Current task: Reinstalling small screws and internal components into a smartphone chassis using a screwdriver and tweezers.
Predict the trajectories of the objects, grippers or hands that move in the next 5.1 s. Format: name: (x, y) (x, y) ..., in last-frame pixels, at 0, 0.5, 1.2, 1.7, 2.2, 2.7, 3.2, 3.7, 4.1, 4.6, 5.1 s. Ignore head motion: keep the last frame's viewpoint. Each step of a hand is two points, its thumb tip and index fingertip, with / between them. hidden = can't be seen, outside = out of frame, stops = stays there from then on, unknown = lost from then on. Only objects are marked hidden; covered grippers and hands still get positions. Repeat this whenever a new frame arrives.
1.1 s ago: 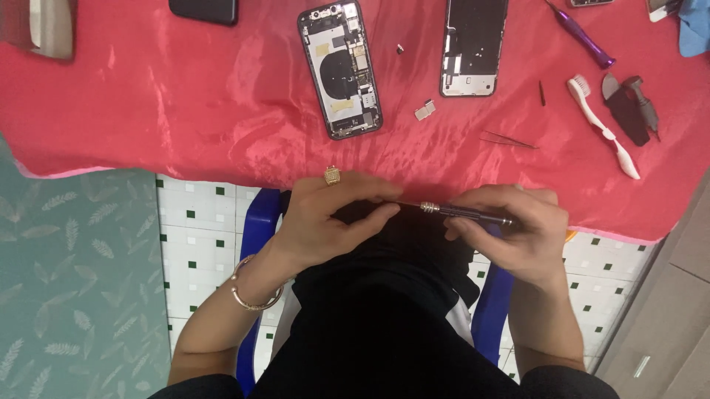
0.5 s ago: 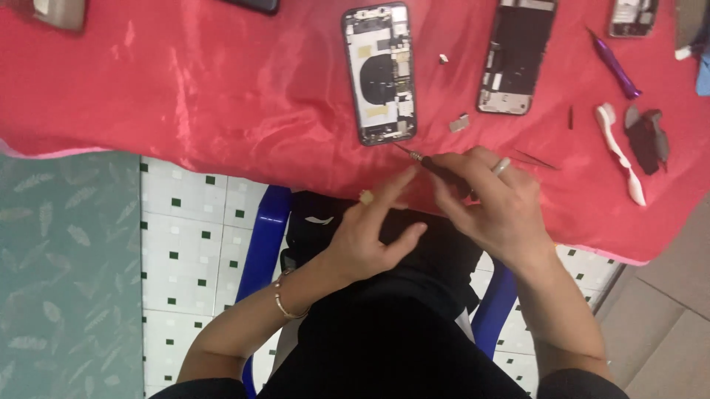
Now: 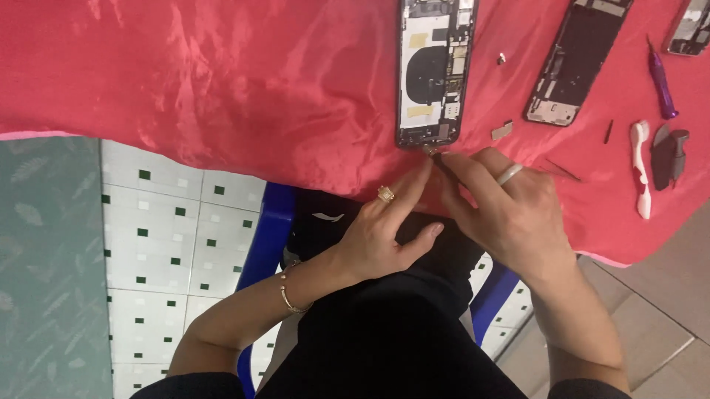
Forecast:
dark-handled precision screwdriver with silver collar: (449, 171) (433, 162) (430, 161) (424, 156) (420, 154) (413, 153) (418, 155) stops
left hand: (442, 227)/(431, 165) (430, 220)/(417, 161) (426, 216)/(413, 157) (425, 217)/(411, 157) (424, 214)/(419, 169) (424, 214)/(424, 173) (421, 213)/(427, 183) stops
right hand: (450, 167)/(447, 166) (434, 160)/(437, 153) (427, 157)/(434, 149) (431, 155)/(429, 147) (412, 157)/(432, 152) (418, 151)/(423, 149) (407, 157)/(430, 154) (407, 149)/(447, 164) (405, 155)/(445, 157) (411, 153)/(440, 157) (403, 167)/(426, 145)

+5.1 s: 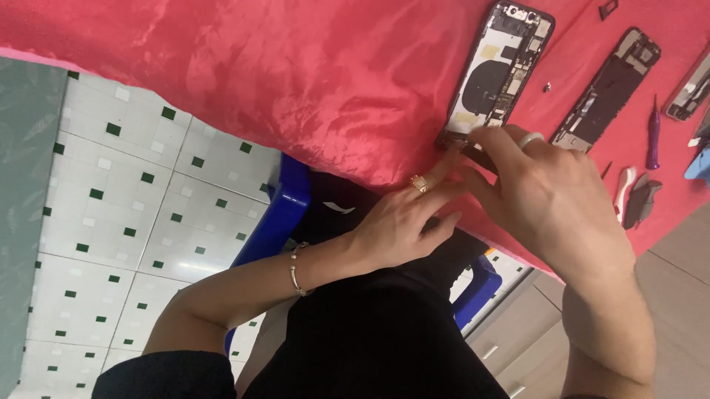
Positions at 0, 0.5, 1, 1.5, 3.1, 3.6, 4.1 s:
left hand: (457, 216)/(473, 190) (454, 213)/(473, 185) (454, 209)/(470, 192) (454, 213)/(473, 192) (473, 204)/(494, 194) (466, 190)/(489, 182) (460, 191)/(483, 178)
right hand: (461, 166)/(487, 149) (479, 142)/(515, 186) (476, 159)/(478, 148) (471, 149)/(497, 170) unknown

